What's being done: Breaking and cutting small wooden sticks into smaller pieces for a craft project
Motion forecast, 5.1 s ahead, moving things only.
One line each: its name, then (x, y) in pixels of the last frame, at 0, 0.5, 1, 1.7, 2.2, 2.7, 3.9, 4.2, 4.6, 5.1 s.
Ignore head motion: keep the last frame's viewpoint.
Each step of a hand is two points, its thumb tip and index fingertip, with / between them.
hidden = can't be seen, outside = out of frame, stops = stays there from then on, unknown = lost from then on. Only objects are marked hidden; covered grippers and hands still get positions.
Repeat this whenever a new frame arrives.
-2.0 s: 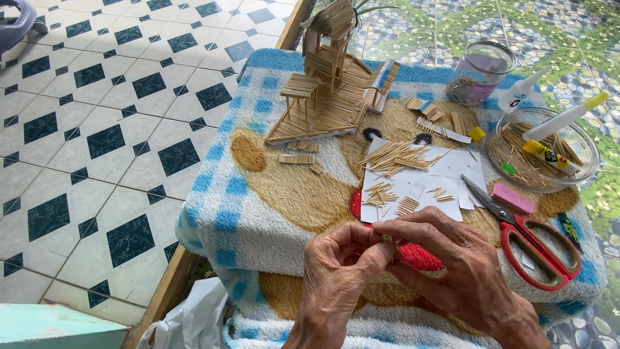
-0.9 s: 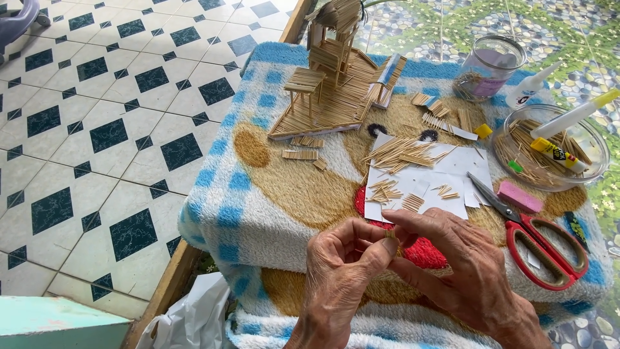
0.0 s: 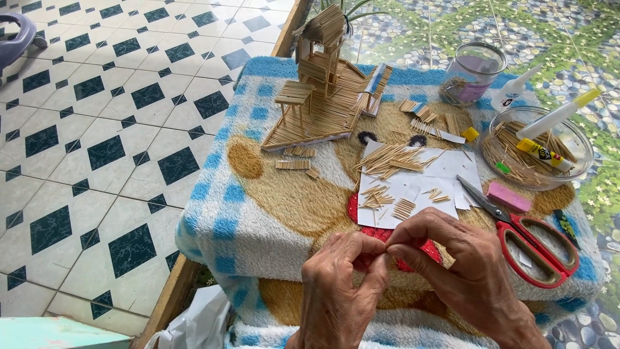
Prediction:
small bunch of short wooden sticks: (387, 248) (383, 246) (367, 229) (351, 221) (355, 225) (381, 246) (395, 252) (391, 250) (390, 247) (384, 246)
left hand: (386, 253)/(383, 253) (390, 253)/(387, 248) (371, 235)/(370, 238) (358, 229)/(356, 227) (363, 235)/(366, 233) (387, 250)/(390, 249) (400, 259)/(394, 256) (396, 256)/(394, 254) (395, 252)/(394, 253) (390, 252)/(387, 257)
right hand: (392, 252)/(395, 247) (389, 250)/(392, 244) (393, 202)/(393, 200) (369, 203)/(373, 200) (382, 208)/(371, 202) (411, 275)/(406, 268) (390, 286)/(392, 242) (387, 281)/(389, 239) (385, 274)/(388, 237) (377, 276)/(386, 226)

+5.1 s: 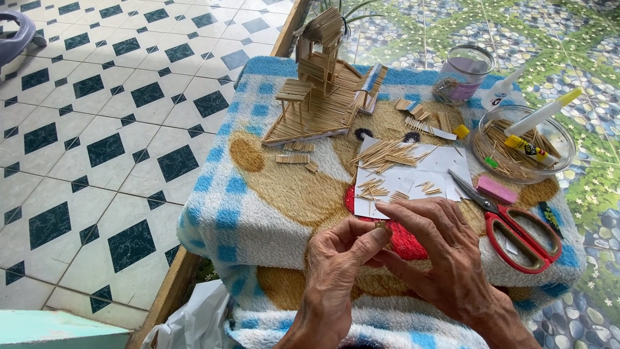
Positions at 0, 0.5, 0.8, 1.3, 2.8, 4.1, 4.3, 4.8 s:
red-handled scissors: (501, 213) (501, 213) (501, 213) (510, 214) (470, 271) (472, 289) (479, 290) (488, 291)
small bunch of short wooden sticks: (381, 226) (379, 223) (384, 224) (384, 229) (426, 261) (430, 281) stops
left hand: (386, 231)/(383, 236) (384, 229)/(385, 236) (387, 231)/(386, 234) (386, 237)/(385, 235) (429, 273)/(419, 262) (433, 301)/(425, 286) (432, 298)/(429, 284) (432, 304)/(420, 292)
right hand: (374, 253)/(382, 206) (400, 254)/(411, 193) (520, 235)/(525, 217) (521, 242)/(519, 240) (450, 310)/(471, 270) (458, 324)/(479, 282) (459, 326)/(485, 286) (452, 327)/(495, 287)

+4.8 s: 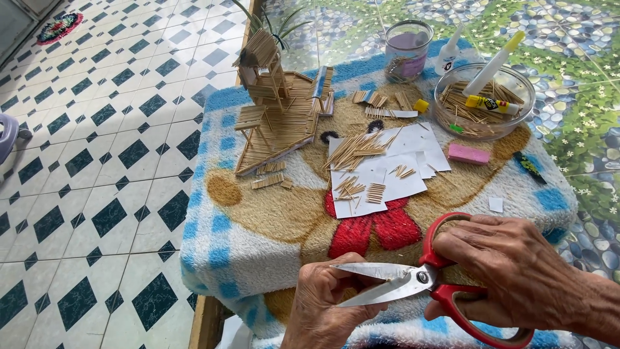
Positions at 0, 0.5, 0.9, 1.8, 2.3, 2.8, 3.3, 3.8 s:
red-handled scissors: (428, 278) (484, 254) (443, 294) (440, 291) (439, 290) (500, 180) (478, 156) (479, 165)
small bunch of short wooden sticks: (389, 279) (383, 252) hidden hidden hidden hidden hidden hidden
left hand: (394, 299)/(381, 291) (386, 257)/(386, 257) (408, 174)/(406, 176) (409, 159)/(410, 160) (409, 158)/(410, 162) (401, 164)/(399, 164) (333, 218)/(332, 216) (324, 245)/(323, 245)
right hand: (418, 317)/(449, 267) (464, 280)/(477, 277) (444, 306)/(451, 314) unknown

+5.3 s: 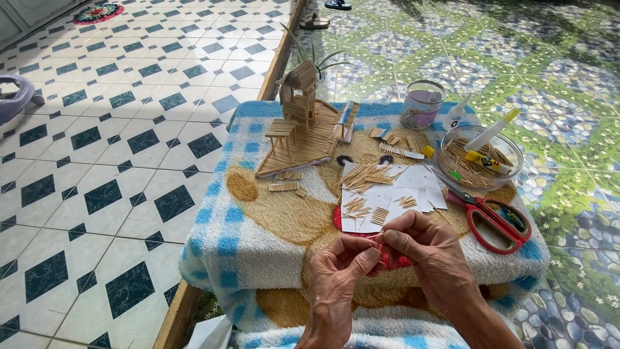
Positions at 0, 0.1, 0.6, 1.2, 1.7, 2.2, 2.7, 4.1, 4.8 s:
small bunch of thin wooden sticks: (376, 238) (376, 242) (376, 247) (375, 248) (372, 248) (366, 245) (373, 251) (340, 231) (339, 228)
left hand: (379, 247)/(375, 245) (378, 246)/(374, 244) (377, 247)/(373, 246) (373, 250)/(370, 247) (371, 250)/(368, 248) (365, 248)/(362, 247) (371, 251)/(369, 251) (339, 233)/(337, 230) (337, 232)/(335, 228)
right hand: (388, 234)/(389, 231) (386, 241)/(389, 240) (382, 255)/(385, 256) (382, 254)/(385, 260) (376, 255)/(381, 263) (382, 258)/(382, 250) (376, 270)/(369, 238) (359, 212)/(361, 212) (361, 204)/(361, 205)

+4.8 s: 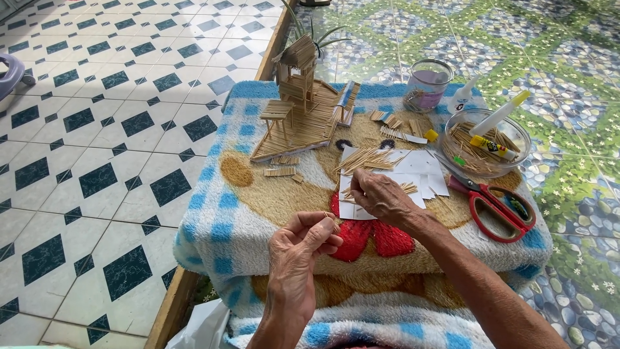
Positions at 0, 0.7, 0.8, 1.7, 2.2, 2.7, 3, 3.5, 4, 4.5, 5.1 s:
small bunch of thin wooden sticks: (333, 218) (363, 241) (365, 243) (368, 242) (368, 242) (339, 219) (333, 215) (335, 218) (336, 218) (337, 220) (329, 215)
left hand: (331, 222)/(330, 218) (365, 243)/(363, 245) (368, 246)/(365, 246) (369, 246)/(366, 248) (369, 245)/(367, 246) (340, 226)/(339, 223) (334, 222)/(333, 221) (335, 224)/(335, 222) (339, 223)/(338, 223) (340, 225)/(340, 223) (330, 220)/(329, 219)
right hand: (358, 191)/(358, 192) (368, 249)/(367, 239) (368, 247)/(369, 237) (366, 268)/(366, 230) (367, 265)/(366, 232) (364, 202)/(364, 200) (355, 210)/(356, 200) (353, 213)/(356, 201) (352, 210)/(355, 210) (348, 212)/(348, 209) (345, 206)/(348, 205)

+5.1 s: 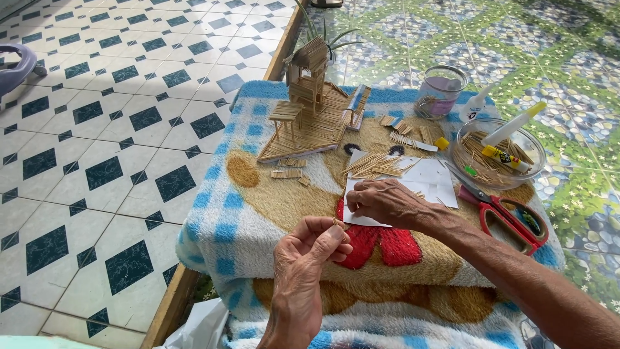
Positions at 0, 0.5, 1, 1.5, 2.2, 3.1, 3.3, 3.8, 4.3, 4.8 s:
small bunch of thin wooden sticks: (340, 223) (340, 224) (344, 226) (362, 233) (362, 235) (359, 235) (357, 234) (363, 241) stops
left hand: (341, 228)/(339, 227) (341, 229)/(341, 227) (346, 231)/(346, 229) (362, 238)/(360, 236) (360, 238)/(359, 239) (361, 241)/(359, 241) (359, 242)/(357, 242) (366, 244)/(363, 244) stops
right hand: (353, 212)/(357, 211) (355, 208)/(353, 208) (362, 199)/(353, 198) (374, 236)/(381, 229) (372, 243)/(372, 250) (363, 247)/(369, 258) (362, 250)/(365, 256) (359, 265)/(361, 232) stops

